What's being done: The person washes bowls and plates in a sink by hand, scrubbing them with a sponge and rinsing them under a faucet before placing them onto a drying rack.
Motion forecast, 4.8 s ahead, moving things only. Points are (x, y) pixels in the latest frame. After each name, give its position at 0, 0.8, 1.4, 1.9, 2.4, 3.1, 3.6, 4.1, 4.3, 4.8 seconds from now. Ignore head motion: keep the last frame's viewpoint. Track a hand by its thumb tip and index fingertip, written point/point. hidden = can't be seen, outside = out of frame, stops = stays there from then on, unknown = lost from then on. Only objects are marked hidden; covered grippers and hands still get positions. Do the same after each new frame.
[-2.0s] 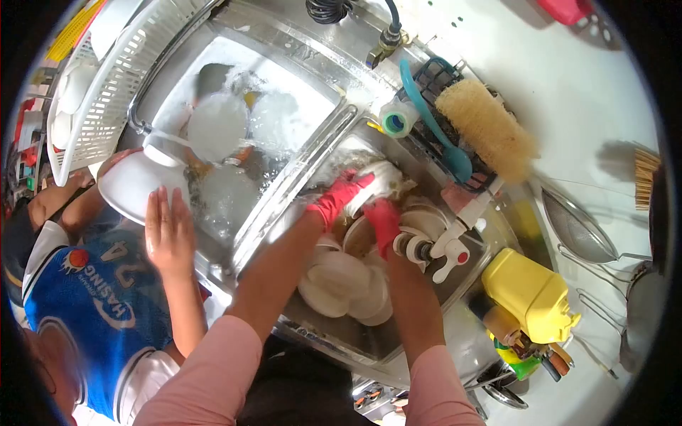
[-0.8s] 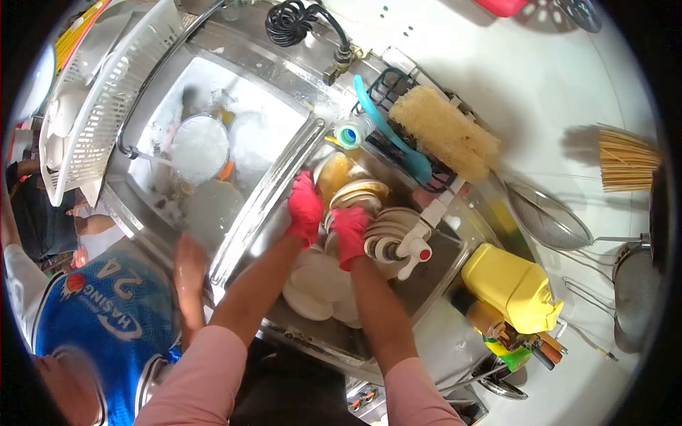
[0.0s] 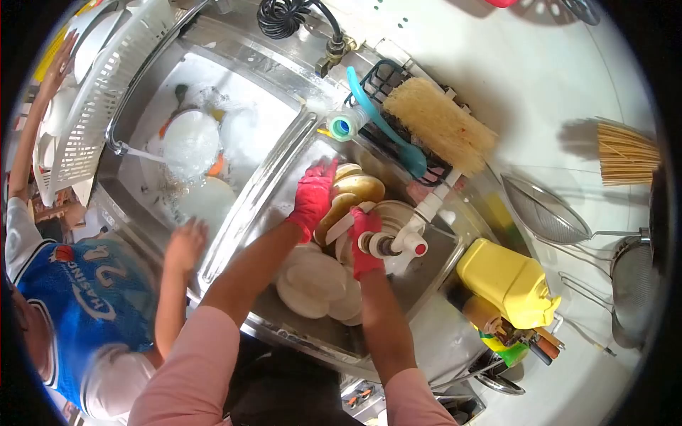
stack of white dishes: (382, 231) (382, 236) (382, 235) (387, 233) (381, 237) (384, 233) (373, 245) (365, 256) (356, 258) (347, 247)
sauce-stained white bowl: (337, 216) (337, 216) (337, 216) (337, 216) (342, 217) (358, 200) (365, 223) stops
left hand: (335, 185)/(337, 159) (329, 180)/(328, 176) (320, 184)/(317, 177) (317, 199)/(315, 195) (329, 214)/(329, 197) (330, 204)/(318, 175) (292, 209)/(294, 202) (287, 236)/(283, 232) (282, 245)/(279, 234) (283, 264)/(278, 234)
right hand: (354, 206)/(353, 211) (360, 212)/(365, 209) (355, 231)/(358, 227) (346, 210)/(349, 206) (356, 202)/(360, 203) (341, 233)/(340, 214) (401, 210)/(401, 201) (395, 244)/(396, 242) (382, 242)/(384, 240) (349, 232)/(354, 227)

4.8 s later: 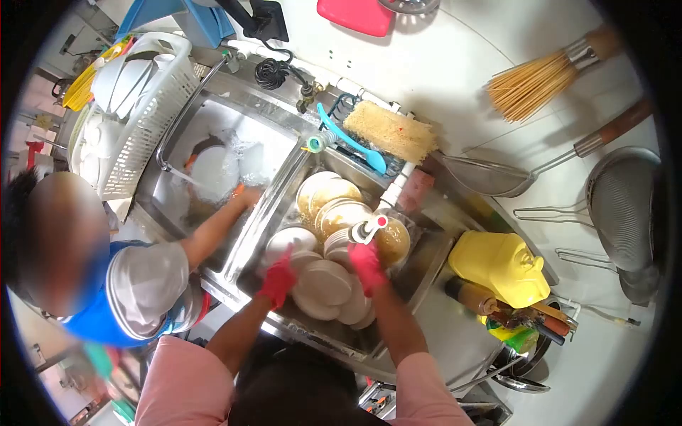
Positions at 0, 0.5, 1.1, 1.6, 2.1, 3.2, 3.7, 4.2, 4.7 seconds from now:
white bowl: (323, 284) (319, 288) (324, 286) (326, 285) (336, 283) (304, 265) (306, 275) (326, 281) (328, 286)
left hand: (293, 267)/(288, 242) (298, 260)/(295, 252) (320, 269)/(320, 255) (291, 266)/(286, 266) (337, 247)/(339, 247) (281, 270)/(282, 264) (282, 265)/(284, 258) (298, 261)/(299, 257) (298, 294)/(296, 290)
right hand: (349, 239)/(354, 236) (372, 258)/(372, 257) (374, 216)/(375, 215) (363, 234)/(368, 231) (378, 273)/(375, 275) (315, 303)/(313, 301) (361, 295)/(370, 293) (324, 313)/(322, 309) (345, 307)/(345, 305)

